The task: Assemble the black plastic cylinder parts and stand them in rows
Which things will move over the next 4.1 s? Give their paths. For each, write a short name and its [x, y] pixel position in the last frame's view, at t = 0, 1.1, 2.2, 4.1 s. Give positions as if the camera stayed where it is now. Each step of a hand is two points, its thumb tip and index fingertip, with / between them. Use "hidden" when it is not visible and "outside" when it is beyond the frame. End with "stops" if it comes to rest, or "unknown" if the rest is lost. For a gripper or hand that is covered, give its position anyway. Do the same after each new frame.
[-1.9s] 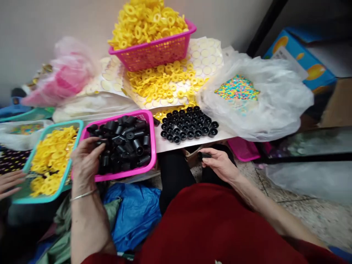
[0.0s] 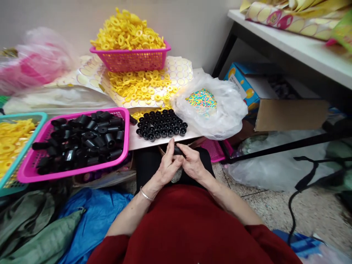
clear plastic bag of colored beads: [211, 105] [211, 105] [214, 99] [207, 101]
black plastic cylinder: [179, 150] [189, 127] hidden hidden
left hand: [183, 157]/[175, 139] [182, 142]/[186, 137] [191, 140]/[187, 130] [67, 153]/[68, 147]
right hand: [176, 155]/[172, 145] [186, 131]/[184, 126] [203, 92]/[203, 95] [168, 141]/[171, 143]

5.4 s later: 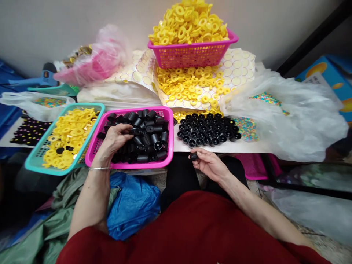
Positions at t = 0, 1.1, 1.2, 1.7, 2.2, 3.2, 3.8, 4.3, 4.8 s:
black plastic cylinder: [194, 156] [212, 148] [221, 149] [236, 154] [229, 160] hidden hidden hidden hidden
black plastic cylinder: [134, 131] [193, 142] [203, 141] [214, 145] hidden hidden hidden hidden hidden
black plastic cylinder: hidden hidden hidden hidden hidden hidden hidden [173, 152] [209, 166]
left hand: [133, 135]/[133, 129] [198, 144]/[190, 135] [208, 143]/[199, 137] [221, 148]/[210, 141] [233, 157]/[227, 152] [123, 142]/[119, 141] [128, 133]/[124, 135] [173, 147]/[176, 144] [124, 132]/[122, 131]
right hand: [196, 154]/[193, 151] [207, 154]/[206, 142] [217, 155]/[218, 145] [229, 157]/[231, 148] [222, 165]/[223, 149] [227, 146]/[233, 137] [222, 159]/[224, 155] [168, 161]/[165, 143] [205, 170]/[205, 162]

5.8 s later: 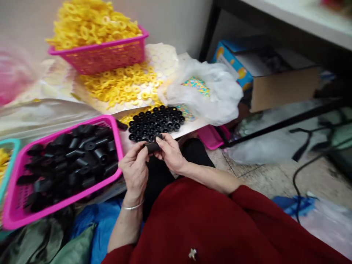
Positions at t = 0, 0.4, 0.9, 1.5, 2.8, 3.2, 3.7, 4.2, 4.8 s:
black plastic cylinder: [159, 139] [207, 140] [222, 145] hidden hidden hidden hidden hidden hidden
black plastic cylinder: [151, 147] [192, 138] [204, 146] hidden hidden hidden hidden hidden hidden
left hand: [147, 148]/[146, 143] [202, 147]/[194, 132] [209, 152]/[203, 143] [209, 155]/[207, 146] [50, 169]/[43, 166] [54, 168]/[31, 167] unknown
right hand: [157, 138]/[157, 138] [206, 142]/[202, 138] [221, 148]/[217, 141] [204, 172]/[203, 140] [181, 137]/[183, 131] [171, 150]/[170, 148] [171, 155]/[172, 155] [172, 155]/[173, 156] [165, 157]/[166, 159]

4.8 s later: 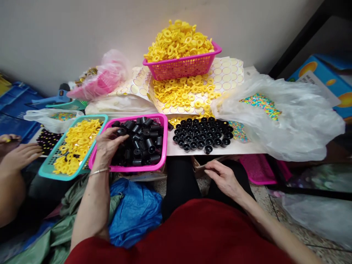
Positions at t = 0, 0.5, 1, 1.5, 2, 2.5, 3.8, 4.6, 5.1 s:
black plastic cylinder: [122, 132] [185, 172] [213, 178] [219, 167] [251, 178] [233, 169] hidden hidden hidden
black plastic cylinder: hidden hidden hidden [190, 162] [230, 169] [226, 168] hidden hidden hidden
left hand: [128, 135]/[122, 130] [186, 178]/[190, 169] [132, 137]/[129, 134] [194, 163]/[192, 155] [237, 173]/[228, 160] [238, 173]/[228, 160] [142, 143]/[139, 139] [130, 131]/[128, 127] [142, 136]/[146, 131]
right hand: [205, 169]/[204, 171] [184, 178]/[182, 165] [210, 182]/[211, 176] [218, 175]/[215, 163] [244, 181]/[245, 170] [228, 185]/[243, 161] [239, 160]/[243, 152] [221, 166]/[220, 163] [196, 159]/[194, 156]

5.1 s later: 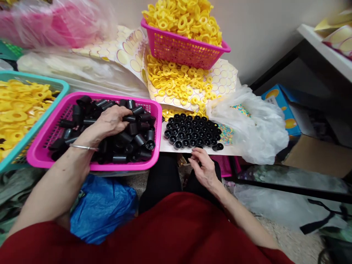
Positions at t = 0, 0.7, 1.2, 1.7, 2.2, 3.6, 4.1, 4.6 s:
black plastic cylinder: hidden hidden hidden [107, 136] [96, 136] hidden hidden hidden
black plastic cylinder: hidden hidden hidden hidden [169, 142] [182, 163] stops
left hand: [127, 124]/[133, 119] [107, 126]/[104, 122] [119, 150]/[123, 141] [101, 131]/[108, 133] [108, 136]/[103, 131] [107, 107]/[106, 108] [120, 92]/[118, 92] unknown
right hand: [191, 158]/[189, 155] [136, 156]/[131, 151] [139, 128]/[135, 122] [139, 154]/[136, 154] [166, 146]/[167, 139] [182, 160]/[183, 159] stops

